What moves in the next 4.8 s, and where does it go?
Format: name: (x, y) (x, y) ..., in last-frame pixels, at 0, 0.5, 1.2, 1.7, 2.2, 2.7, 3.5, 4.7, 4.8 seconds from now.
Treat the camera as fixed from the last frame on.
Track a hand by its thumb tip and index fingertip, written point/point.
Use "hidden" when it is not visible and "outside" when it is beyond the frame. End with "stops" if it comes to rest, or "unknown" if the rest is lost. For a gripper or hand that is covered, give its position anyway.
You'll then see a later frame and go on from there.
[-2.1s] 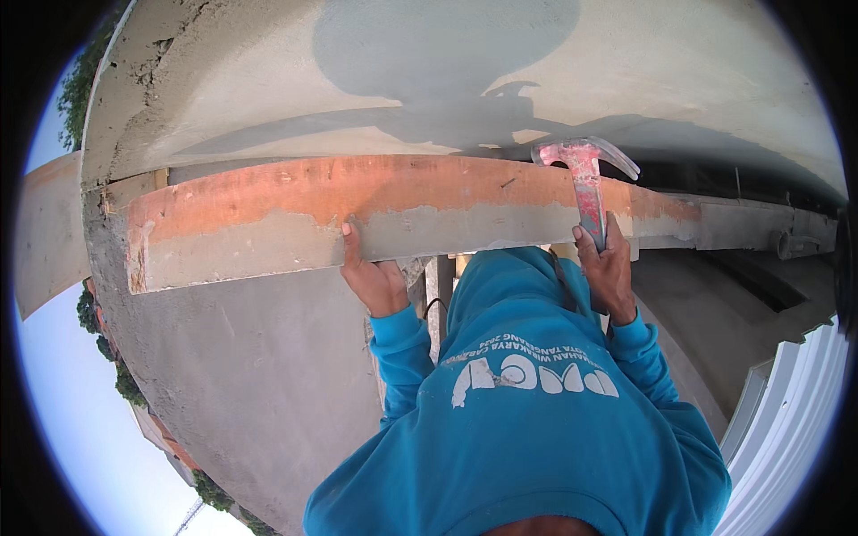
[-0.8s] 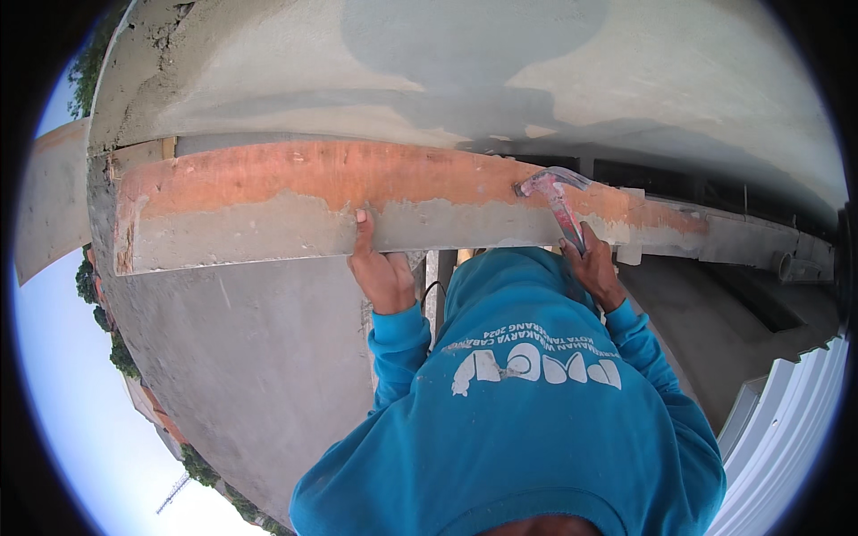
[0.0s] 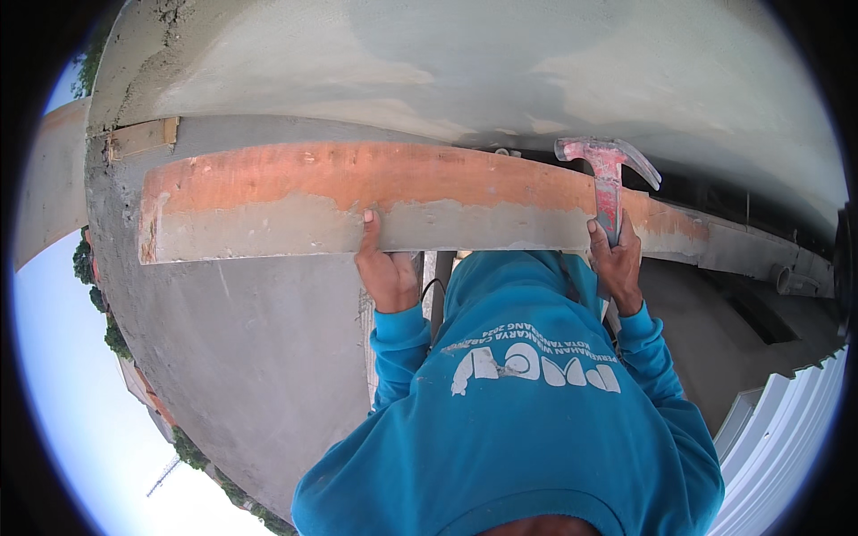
long orange plank stained with cement: (399, 198) (384, 198) (369, 192) (366, 201) (361, 196) (376, 221) (363, 201) (304, 222) (300, 224)
worn red claw hammer: (609, 201) (577, 185) (503, 118) (508, 138) (479, 163) (444, 197) (486, 117) (470, 126) (458, 119)
left hand: (364, 213)/(382, 203) (381, 225)/(380, 213) (384, 219)/(380, 206) (390, 226)/(383, 214) (387, 223)/(383, 210) (392, 234)/(385, 223) (403, 232)/(404, 212) (191, 255)/(190, 226) (193, 256)/(193, 228)
right hand: (589, 226)/(598, 215) (567, 219)/(575, 208) (485, 184)/(489, 168) (472, 204)/(479, 190) (470, 217)/(475, 195) (458, 232)/(465, 210) (481, 151)/(481, 129) (468, 156)/(470, 143) (461, 149)/(462, 130)

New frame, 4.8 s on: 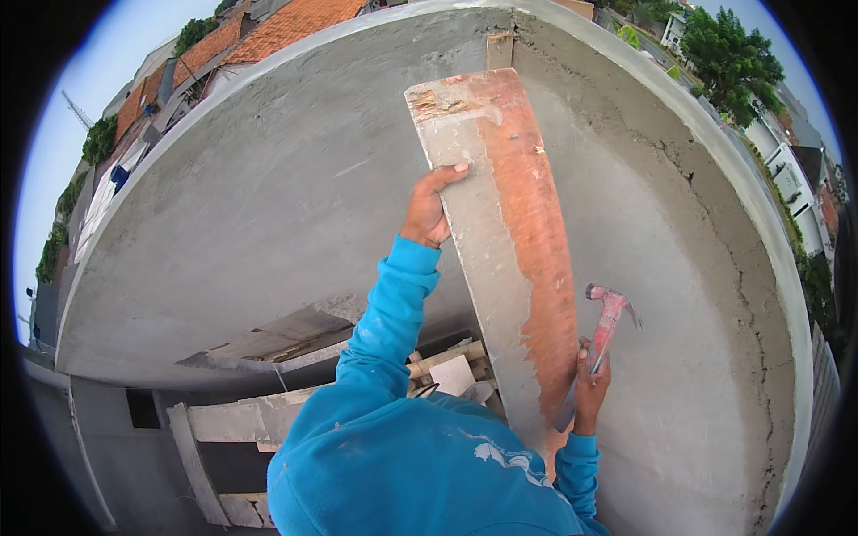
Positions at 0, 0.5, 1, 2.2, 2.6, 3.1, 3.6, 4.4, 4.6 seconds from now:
long orange plank stained with cement: (523, 275) (514, 270) (513, 269) (508, 296) (515, 282) (511, 268) (501, 263) (505, 266) (506, 278)
worn red claw hammer: (602, 338) (658, 228) (701, 273) (571, 229) (597, 230) (541, 162) (541, 156) (615, 197) (536, 160)
left hand: (459, 168)/(475, 160) (456, 173)/(478, 152) (454, 180)/(476, 159) (429, 161)/(443, 145) (455, 160)/(460, 135) (453, 158)/(463, 127) (449, 163)/(460, 128) stops
right hand: (589, 350)/(593, 342) (610, 238)/(613, 229) (630, 260)/(636, 238) (558, 264)/(573, 249) (576, 253)/(585, 240) (536, 201)/(556, 182) (532, 203)/(551, 184) (558, 219)/(582, 201) (535, 213)/(553, 191)

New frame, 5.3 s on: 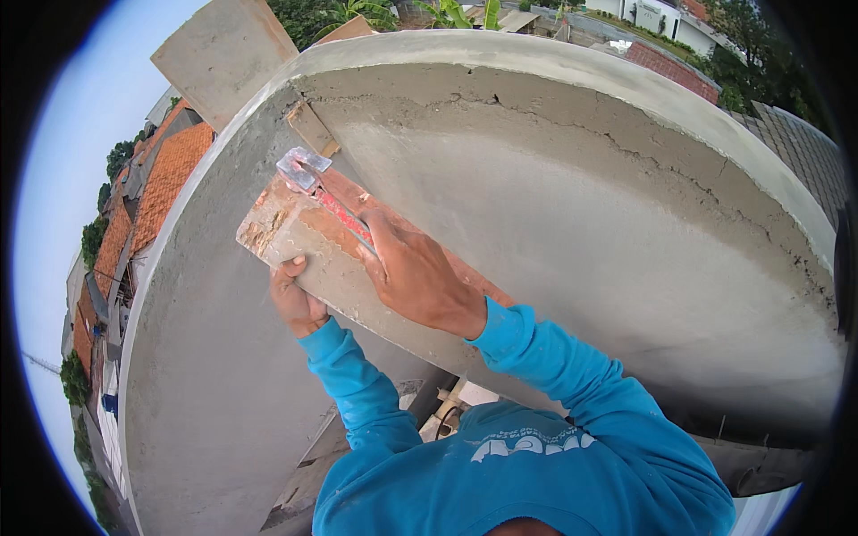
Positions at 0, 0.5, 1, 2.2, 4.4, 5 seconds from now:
long orange plank stained with cement: (436, 335) (463, 362) (500, 335) (543, 352) (560, 330) (561, 351)
worn red claw hammer: (349, 221) (339, 233) (594, 309) (597, 435) (607, 432) (584, 451)
left hand: (304, 261)/(296, 231) (292, 259)/(293, 233) (294, 236)/(299, 215) (281, 201)/(281, 190) (501, 346)/(508, 322) (509, 358)/(507, 337)
right hand: (370, 258)/(372, 221) (384, 269)/(384, 240) (586, 337)/(591, 329) (620, 430)/(610, 420) (630, 418)/(625, 408) (604, 445)/(597, 440)

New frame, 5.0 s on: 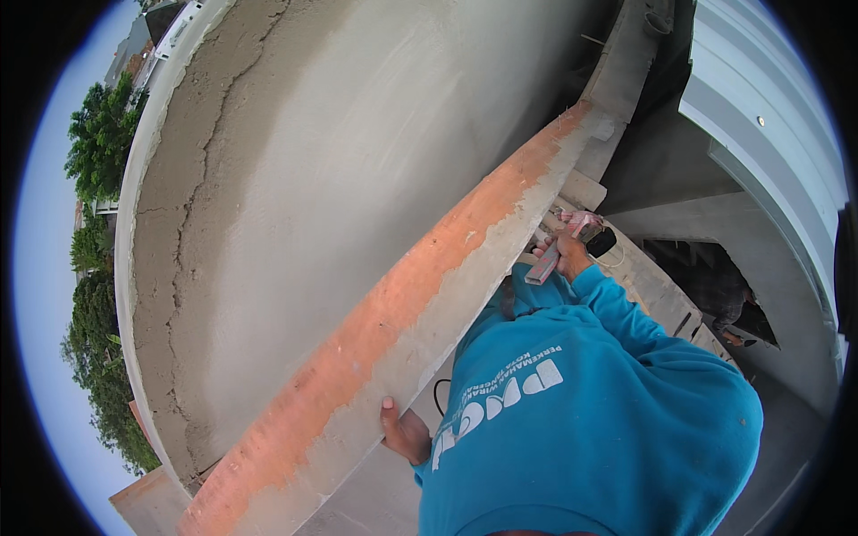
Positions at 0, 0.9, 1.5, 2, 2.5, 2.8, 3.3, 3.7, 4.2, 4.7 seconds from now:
long orange plank stained with cement: (395, 328) (384, 362) (394, 360) (401, 350) (405, 350) (406, 355) (410, 354) (407, 357) stops
worn red claw hammer: (556, 249) (499, 226) (505, 237) (539, 124) (535, 143) (530, 161) (539, 199) (540, 116) (532, 173) (533, 198)
left hand: (382, 402)/(371, 387) (403, 396)/(377, 385) (410, 396)/(380, 390) (412, 398)/(385, 390) (414, 403)/(386, 394) (422, 405)/(397, 399) stops
right hand: (554, 225)/(548, 230) (507, 243)/(514, 238) (510, 253)/(519, 252) (531, 139)/(538, 140) (546, 163)/(529, 135) (548, 176)/(532, 152) (552, 202)/(535, 183) (542, 140)/(535, 103) (544, 187)/(531, 162) (545, 202)/(531, 182)

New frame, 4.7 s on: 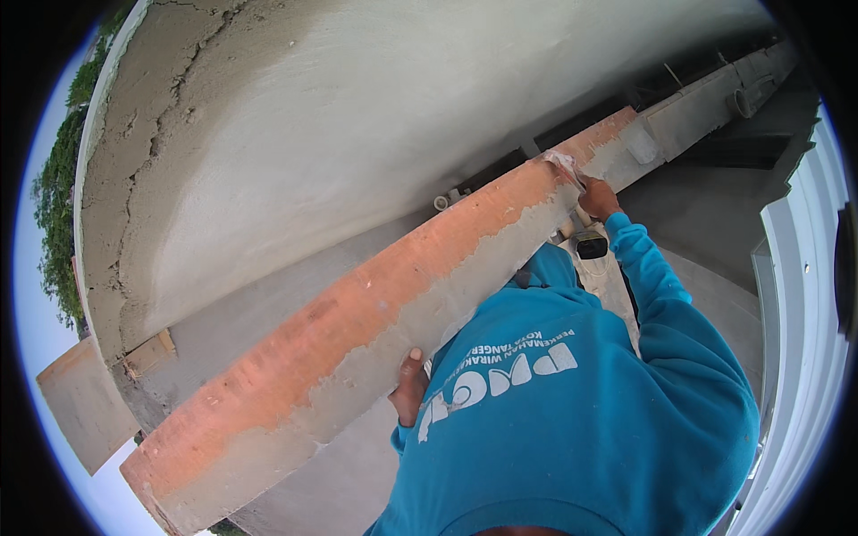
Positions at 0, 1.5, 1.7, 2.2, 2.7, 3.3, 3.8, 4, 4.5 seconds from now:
long orange plank stained with cement: (405, 292) (396, 292) (378, 301) (299, 370) (279, 355) (296, 344) (249, 354) (238, 330) (298, 281)
worn red claw hammer: (576, 184) (580, 183) (596, 173) (588, 203) (551, 199) (546, 192) (540, 187) (542, 193) (512, 233)
left hand: (417, 352)/(377, 332) (397, 344)/(363, 324) (389, 344)/(366, 324) (412, 337)/(399, 317) (376, 325)/(376, 312) (376, 324)/(377, 311) (296, 357)/(290, 337) (259, 369)/(250, 352) (153, 424)/(152, 400)
right hand: (586, 194)/(582, 168) (575, 183)/(578, 192) (581, 173)/(587, 181) (589, 168)/(582, 184) (542, 187)/(541, 191) (537, 177)/(531, 177) (530, 175)/(526, 173) (531, 180)/(529, 182) (493, 221)/(494, 222)

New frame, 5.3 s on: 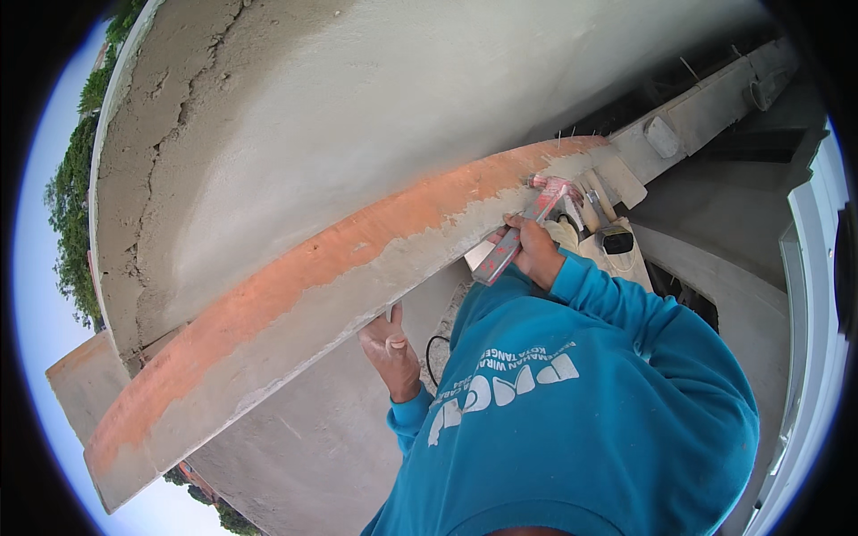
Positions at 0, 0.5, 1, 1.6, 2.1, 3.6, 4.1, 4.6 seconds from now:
long orange plank stained with cement: (342, 281) (330, 275) (340, 256) (327, 265) (332, 275) (345, 254) (366, 248) (371, 256)
worn red claw hammer: (526, 225) (528, 222) (549, 226) (580, 175) (572, 175) (626, 161) (607, 183) (645, 161)
left hand: (384, 356)/(348, 312) (399, 266)/(378, 253) (402, 258)/(379, 243) (419, 257)/(400, 240) (446, 261)/(418, 244) (506, 228)/(490, 215) (511, 230)/(483, 214) (506, 243)/(445, 226)
right hand: (504, 220)/(502, 225) (502, 222)/(500, 224) (535, 218)/(533, 216) (563, 196)/(562, 197) (555, 204)/(545, 163) (625, 175)/(622, 174) (612, 188)/(610, 188) (633, 172)/(628, 177)

